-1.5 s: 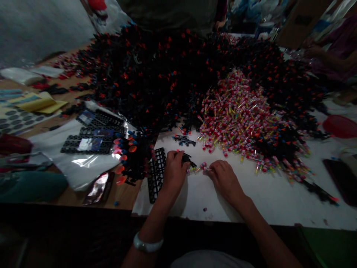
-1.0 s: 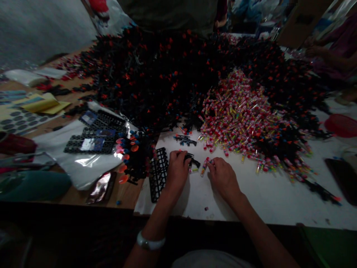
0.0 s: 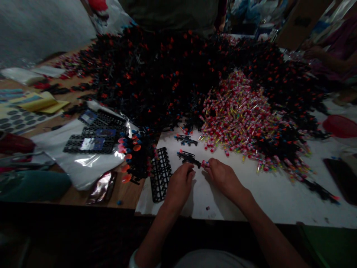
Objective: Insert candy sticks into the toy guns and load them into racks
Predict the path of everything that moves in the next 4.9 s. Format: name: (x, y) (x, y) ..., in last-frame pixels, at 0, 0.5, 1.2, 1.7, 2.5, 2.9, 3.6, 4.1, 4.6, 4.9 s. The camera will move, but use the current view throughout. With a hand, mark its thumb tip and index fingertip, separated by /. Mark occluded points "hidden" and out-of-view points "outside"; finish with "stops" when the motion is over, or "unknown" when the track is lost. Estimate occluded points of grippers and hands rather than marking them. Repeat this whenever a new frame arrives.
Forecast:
black toy gun: (189, 157) (189, 157) (189, 169) (192, 171) (195, 171) (269, 146) hidden hidden hidden hidden
black toy gun: (186, 139) (186, 139) (186, 139) (186, 139) (186, 139) (186, 139) (193, 157) (191, 167) (189, 169) (191, 170)
pink candy stick: (205, 165) (209, 156) (215, 171) (214, 175) (215, 175) (280, 157) hidden hidden hidden hidden
pink candy stick: hidden hidden hidden (222, 173) (221, 175) (216, 171) (208, 165) (210, 173) (208, 176) (209, 173)
left hand: (192, 172)/(195, 168) (190, 169)/(192, 168) (203, 168)/(200, 166) (208, 173)/(207, 174) (210, 173)/(207, 176) (195, 147)/(196, 137) (200, 162)/(202, 165) (203, 166)/(201, 165) (203, 169)/(200, 167) (205, 172)/(202, 170)
right hand: (206, 169)/(207, 169) (202, 161)/(204, 161) (211, 175)/(210, 170) (214, 176)/(211, 173) (212, 180)/(211, 182) (266, 156)/(266, 150) (205, 166)/(205, 163) (212, 175)/(212, 172) (210, 176)/(210, 177) (214, 174)/(210, 174)

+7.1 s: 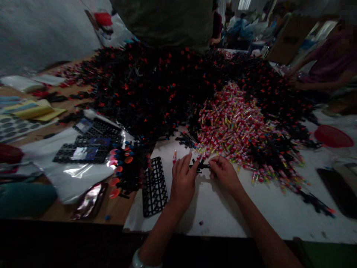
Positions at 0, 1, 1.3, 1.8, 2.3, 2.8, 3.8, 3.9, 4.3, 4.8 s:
black toy gun: (200, 165) (190, 179) (191, 179) (195, 179) (234, 164) hidden hidden hidden hidden hidden
black toy gun: (186, 140) (186, 140) (186, 140) (186, 140) (186, 140) (191, 152) (189, 165) stops
pink candy stick: (213, 160) (210, 184) (208, 184) (212, 185) (246, 172) hidden hidden hidden hidden hidden
left hand: (195, 171)/(197, 160) (202, 184)/(200, 182) (202, 185)/(201, 183) (206, 184)/(205, 183) (210, 169)/(210, 164) (195, 164)/(197, 160) (199, 177)/(198, 172) (197, 177)/(197, 173) (199, 179)/(197, 177) (200, 182)/(199, 178)
right hand: (212, 161)/(211, 163) (213, 184)/(208, 182) (211, 185)/(206, 187) (209, 189)/(211, 184) (245, 177)/(247, 172) (223, 158)/(222, 155) (203, 184)/(200, 180) (204, 187)/(201, 182) (209, 187)/(204, 185) (208, 189)/(204, 194)

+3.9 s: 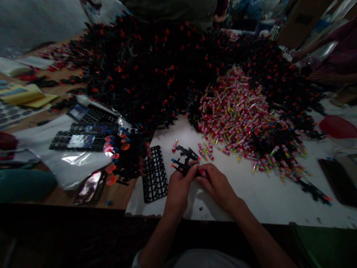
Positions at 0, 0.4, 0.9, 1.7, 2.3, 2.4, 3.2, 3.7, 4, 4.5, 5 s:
black toy gun: (188, 153) (188, 153) (188, 153) (188, 153) (196, 161) (196, 162) (185, 166) (185, 166) (186, 167) (260, 147) hidden
pink candy stick: hidden hidden hidden hidden hidden hidden (208, 171) (207, 171) (205, 173) (275, 158) hidden
left hand: (197, 166)/(196, 162) (198, 168)/(196, 165) (200, 171)/(198, 167) (203, 169)/(202, 166) (194, 169)/(196, 158) (190, 167)/(192, 159) (196, 166)/(195, 166) (197, 166)/(196, 166) (197, 166)/(196, 165) (205, 151)/(201, 144) (202, 133)/(197, 126)
right hand: (203, 175)/(200, 171) (208, 176)/(203, 174) (208, 177)/(203, 182) (210, 180)/(208, 180) (204, 155)/(201, 153) (204, 154)/(204, 154) (210, 175)/(205, 171) (209, 176)/(204, 171) (207, 177)/(204, 175) (263, 160)/(269, 152) (200, 155)/(201, 147)

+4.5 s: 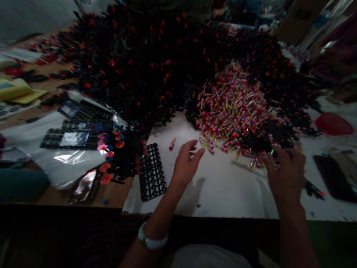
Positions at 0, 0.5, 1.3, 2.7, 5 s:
black toy gun: hidden (194, 128) (193, 151) (180, 163) hidden
left hand: (203, 149)/(198, 142) (199, 131)/(194, 124) (191, 148)/(184, 140) (193, 162)/(188, 159) unknown
right hand: (260, 157)/(266, 149) (197, 153)/(198, 144) (210, 161)/(207, 157) (205, 173)/(201, 164) unknown

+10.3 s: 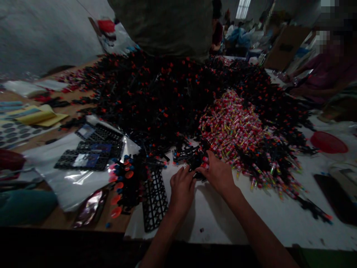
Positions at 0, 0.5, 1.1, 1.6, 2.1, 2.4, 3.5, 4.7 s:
black toy gun: (197, 167) (218, 163) (211, 183) (198, 183) (197, 183) (197, 183) (202, 182) (212, 174)
bunch of pink candy sticks: (205, 161) (240, 176) (230, 191) (224, 192) (223, 193) (223, 195) (232, 196) (232, 180)
left hand: (193, 179)/(196, 171) (196, 175)/(199, 172) (207, 191)/(208, 184) (207, 186)/(204, 182) (209, 186)/(203, 182) (207, 185)/(202, 184) (214, 182)/(209, 176) unknown
right hand: (199, 165)/(205, 154) (229, 174)/(229, 172) (225, 186)/(219, 181) (217, 197)/(217, 191) (218, 194)/(215, 186) (218, 194)/(215, 186) (222, 193)/(220, 187) (233, 174)/(225, 166)

